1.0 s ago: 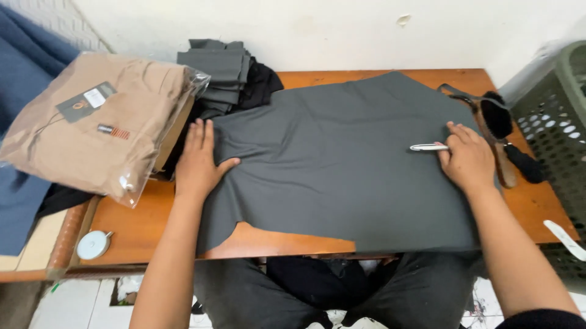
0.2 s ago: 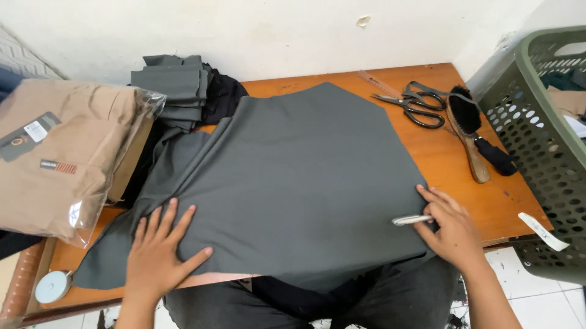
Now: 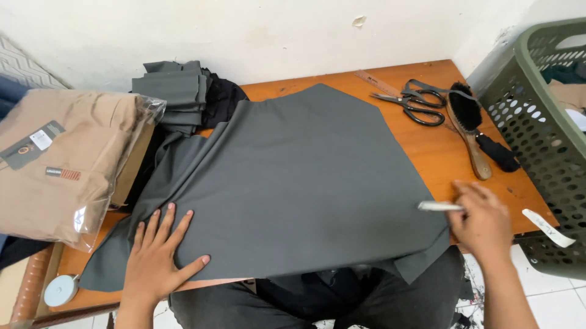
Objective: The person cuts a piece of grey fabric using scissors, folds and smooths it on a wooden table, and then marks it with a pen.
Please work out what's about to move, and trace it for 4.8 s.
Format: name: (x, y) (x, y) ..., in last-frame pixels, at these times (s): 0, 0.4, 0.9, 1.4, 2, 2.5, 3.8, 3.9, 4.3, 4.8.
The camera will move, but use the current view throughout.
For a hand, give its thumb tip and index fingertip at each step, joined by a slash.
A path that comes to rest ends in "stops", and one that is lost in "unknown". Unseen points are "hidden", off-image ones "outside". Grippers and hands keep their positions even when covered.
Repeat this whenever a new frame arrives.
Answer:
large grey fabric piece: (293, 187) (289, 184) (326, 172) (317, 167) (310, 179) (316, 195) (292, 193) stops
silver pen: (445, 207) (390, 223) (454, 189) (439, 226) (475, 217) (423, 198) (448, 192) stops
black-handled scissors: (413, 104) (413, 104) (413, 104) (413, 104) (413, 104) (413, 104) (413, 104) (413, 104) (395, 142) (477, 98)
thin grey fabric strip: (434, 89) (434, 89) (434, 89) (434, 89) (434, 89) (434, 89) (434, 89) (434, 89) (434, 89) (464, 111)
left hand: (206, 256)/(191, 210) (287, 209)/(278, 176) (315, 176)/(305, 143) (292, 145)/(282, 114) (303, 194)/(296, 159) (276, 213)/(256, 178) (222, 220)/(198, 191) stops
right hand: (452, 208)/(452, 209) (392, 225)/(406, 223) (449, 197)/(466, 188) (439, 223)/(438, 225) (469, 226)/(488, 225) (430, 208)/(443, 219) (411, 124)/(404, 106) (408, 120)/(414, 109) (409, 151)/(415, 119) (488, 111)/(494, 75)

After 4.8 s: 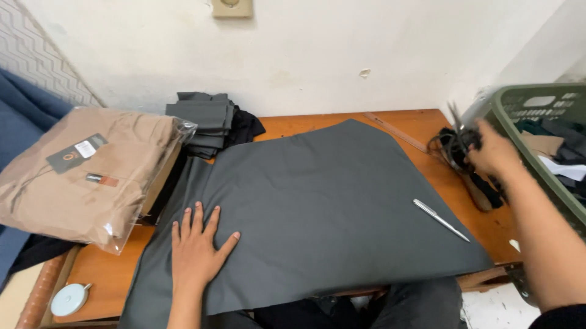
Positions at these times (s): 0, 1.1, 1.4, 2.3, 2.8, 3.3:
black-handled scissors: (463, 135) (544, 172) (583, 176) (529, 257) outside (535, 284)
thin grey fabric strip: (452, 149) (508, 186) (489, 180) (483, 171) (479, 171) (499, 166)
left hand: (237, 234)/(217, 207) (238, 231)/(217, 206) (239, 229)/(216, 206) (425, 231)/(444, 217) (473, 209)/(446, 216) (491, 209)/(509, 184)
right hand: (472, 150)/(475, 122) (572, 161)/(513, 159) outside/(552, 161) (576, 285)/(490, 251) outside (522, 286)/(516, 261)

